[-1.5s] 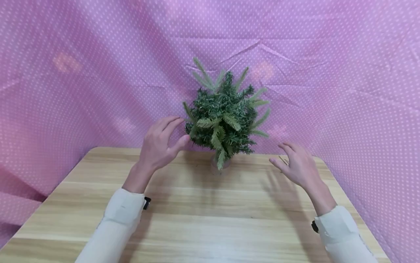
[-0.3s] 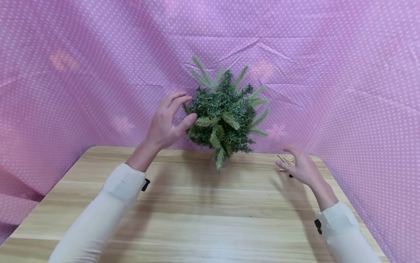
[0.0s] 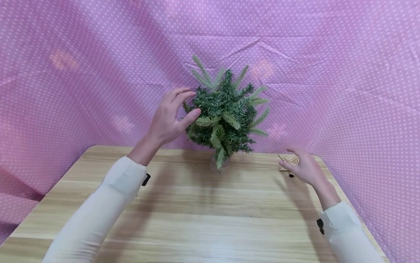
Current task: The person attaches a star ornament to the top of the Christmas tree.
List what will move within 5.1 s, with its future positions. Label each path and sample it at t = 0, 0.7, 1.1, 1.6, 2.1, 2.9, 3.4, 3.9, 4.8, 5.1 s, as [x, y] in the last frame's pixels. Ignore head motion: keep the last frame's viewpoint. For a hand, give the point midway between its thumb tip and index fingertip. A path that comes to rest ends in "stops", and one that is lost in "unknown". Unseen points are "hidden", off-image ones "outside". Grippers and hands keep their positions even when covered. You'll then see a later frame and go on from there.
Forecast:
gold star tree topper: [291, 164] [291, 164] [291, 164] [291, 164] [294, 164] [294, 164] [294, 161] [296, 159] [290, 143] [290, 138]
left hand: [195, 102] [204, 96] [210, 94] [219, 99] [224, 101] [224, 102] [224, 103] [224, 104] [222, 107] [222, 107]
right hand: [280, 155] [288, 156] [292, 157] [294, 164] [296, 167] [298, 169] [296, 167] [298, 164] [292, 149] [291, 145]

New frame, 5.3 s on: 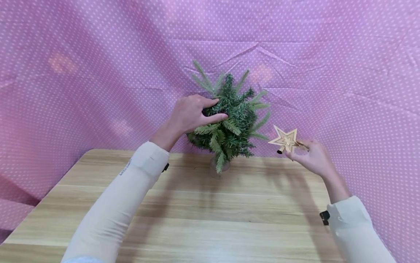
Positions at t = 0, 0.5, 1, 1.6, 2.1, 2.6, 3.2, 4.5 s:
gold star tree topper: [285, 140] [284, 133] [282, 127] [284, 117] [283, 109] [280, 99] [277, 89] [266, 76]
right hand: [288, 147] [285, 141] [283, 135] [286, 127] [284, 119] [281, 108] [278, 99] [265, 86]

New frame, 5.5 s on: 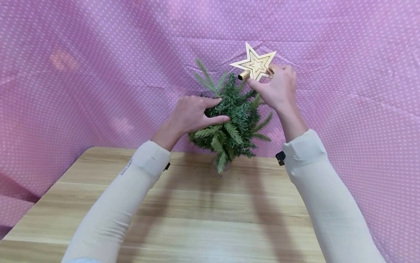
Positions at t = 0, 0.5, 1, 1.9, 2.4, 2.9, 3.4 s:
gold star tree topper: [255, 63] [250, 58] [248, 57] [242, 62] [235, 60] [231, 60] [232, 59]
right hand: [255, 73] [251, 69] [249, 68] [245, 74] [241, 69] [239, 67] [239, 65]

